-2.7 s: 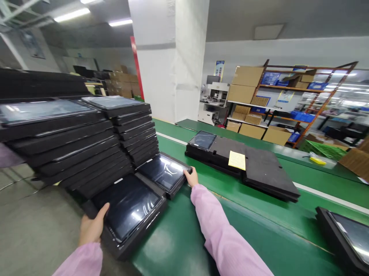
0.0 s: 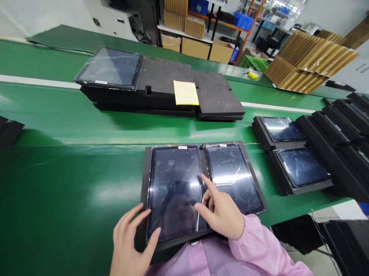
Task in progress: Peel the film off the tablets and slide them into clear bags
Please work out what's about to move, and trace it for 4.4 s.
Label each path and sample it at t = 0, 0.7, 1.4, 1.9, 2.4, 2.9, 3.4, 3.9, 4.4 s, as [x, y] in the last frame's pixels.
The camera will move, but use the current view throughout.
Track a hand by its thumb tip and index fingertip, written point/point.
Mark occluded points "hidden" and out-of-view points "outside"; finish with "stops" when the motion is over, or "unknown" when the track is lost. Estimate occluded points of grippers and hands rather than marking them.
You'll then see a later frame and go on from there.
clear plastic film: [176, 192] [170, 215] [164, 239] [163, 238] [167, 236] [170, 254] [178, 198] [174, 182] [174, 182]
left hand: [152, 227]/[148, 213] [154, 221]/[136, 200] [151, 223]/[140, 220] [152, 222]/[139, 222] [153, 221]/[140, 214] [154, 223]/[139, 199] [152, 223]/[145, 208] [210, 221]/[213, 202] [232, 220]/[228, 206]

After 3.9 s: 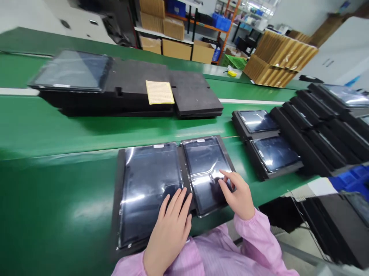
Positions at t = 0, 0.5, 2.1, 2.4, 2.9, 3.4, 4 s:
clear plastic film: [209, 173] [209, 173] [231, 207] [226, 166] [219, 170] [211, 175] [211, 172]
left hand: [189, 215]/[192, 197] [210, 211]/[208, 199] [193, 205]/[187, 177] [193, 205]/[187, 178] unknown
right hand: [222, 180]/[217, 173] [244, 177]/[238, 172] [286, 217]/[251, 201] [256, 162]/[245, 158] unknown

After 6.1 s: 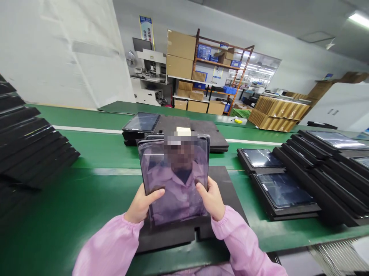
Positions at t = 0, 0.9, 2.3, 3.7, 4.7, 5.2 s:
black tablet: [175, 182] [200, 178] [202, 173] [202, 171] [197, 172] [196, 172]
black tablet: [176, 181] [190, 179] [200, 167] [200, 165] [195, 167] [195, 167]
clear plastic film: [176, 181] [187, 179] [197, 169] [197, 168] hidden hidden
left hand: [164, 187]/[160, 182] [173, 141]/[177, 153] [196, 138]/[197, 148] [195, 136]/[196, 146] [192, 136]/[189, 147] [191, 135]/[189, 147]
right hand: [194, 183]/[192, 180] [183, 200]/[185, 173] [208, 162]/[199, 152] [204, 168]/[199, 149] [201, 197]/[196, 154] [203, 198]/[196, 154]

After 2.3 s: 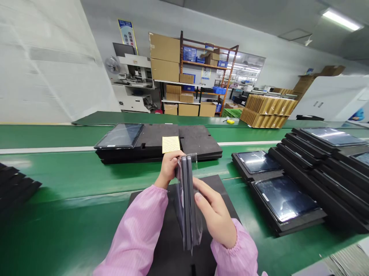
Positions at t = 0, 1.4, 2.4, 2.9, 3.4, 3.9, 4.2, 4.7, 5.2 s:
left hand: [177, 158]/[183, 165] [177, 155]/[182, 163] [172, 155]/[174, 165] [172, 154]/[174, 165] [172, 154]/[175, 165] [173, 155]/[174, 165] [173, 155]/[174, 165] [173, 154]/[173, 165] [175, 156]/[176, 166]
right hand: [194, 191]/[183, 175] [189, 200]/[182, 172] [187, 243]/[180, 178] [192, 241]/[179, 178] [192, 241]/[179, 178] [193, 242]/[179, 179] [194, 242]/[179, 179] [190, 235]/[180, 180] [186, 250]/[180, 182]

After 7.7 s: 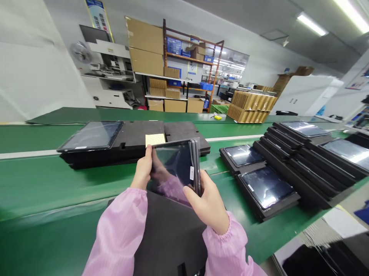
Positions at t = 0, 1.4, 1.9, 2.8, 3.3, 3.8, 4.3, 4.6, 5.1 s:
black tablet: [178, 170] [178, 177] [178, 178] [172, 176] [173, 179] [173, 178] [166, 172] [161, 193] [165, 192]
black tablet: [173, 173] [173, 180] [173, 181] [169, 179] [170, 182] [169, 181] [162, 179] [154, 198] [158, 197]
clear plastic film: [173, 173] [173, 180] [173, 181] [169, 179] [170, 182] [169, 181] [162, 179] [153, 200] [155, 199]
left hand: [148, 144]/[155, 154] [154, 147]/[158, 157] [151, 145]/[156, 155] [134, 139]/[136, 158] [145, 144]/[147, 158] [144, 143]/[145, 159] [128, 136]/[133, 155] [129, 143]/[142, 151] [136, 143]/[150, 146]
right hand: [185, 189]/[185, 180] [195, 177]/[185, 188] [192, 183]/[192, 187] [200, 180]/[197, 191] [196, 180]/[191, 190] [196, 181]/[192, 188] [183, 205]/[183, 202] [177, 263]/[168, 228] [176, 260]/[175, 231]

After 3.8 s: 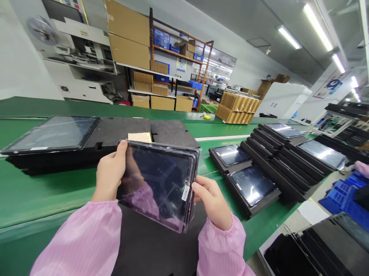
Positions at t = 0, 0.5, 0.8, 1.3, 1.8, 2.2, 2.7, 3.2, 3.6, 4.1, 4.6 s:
black tablet: [160, 182] [152, 176] [146, 201] [151, 199] [153, 199] [153, 200] [154, 222] [174, 224] [183, 225] [191, 231] [191, 232]
black tablet: [156, 186] [148, 184] [137, 207] [142, 205] [144, 205] [144, 207] [146, 227] [164, 229] [173, 230] [180, 235] [181, 236]
clear plastic film: [156, 186] [148, 184] [136, 209] [140, 209] [141, 209] [141, 210] hidden hidden hidden hidden hidden
left hand: [126, 143]/[127, 161] [105, 135]/[112, 157] [105, 144]/[123, 153] [115, 144]/[133, 147] [119, 144]/[135, 149] [122, 145]/[135, 151] [120, 157]/[142, 157] [160, 166]/[172, 159] [176, 195]/[182, 163] [181, 199]/[193, 174] [186, 186]/[192, 175]
right hand: [187, 185]/[182, 193] [172, 212]/[172, 208] outside/[154, 239] [163, 275]/[162, 241] [171, 272]/[165, 241] [169, 273]/[168, 244] [157, 243]/[145, 206] [173, 195]/[160, 173] [182, 191]/[170, 177] [190, 193]/[181, 191] [191, 193]/[181, 196]

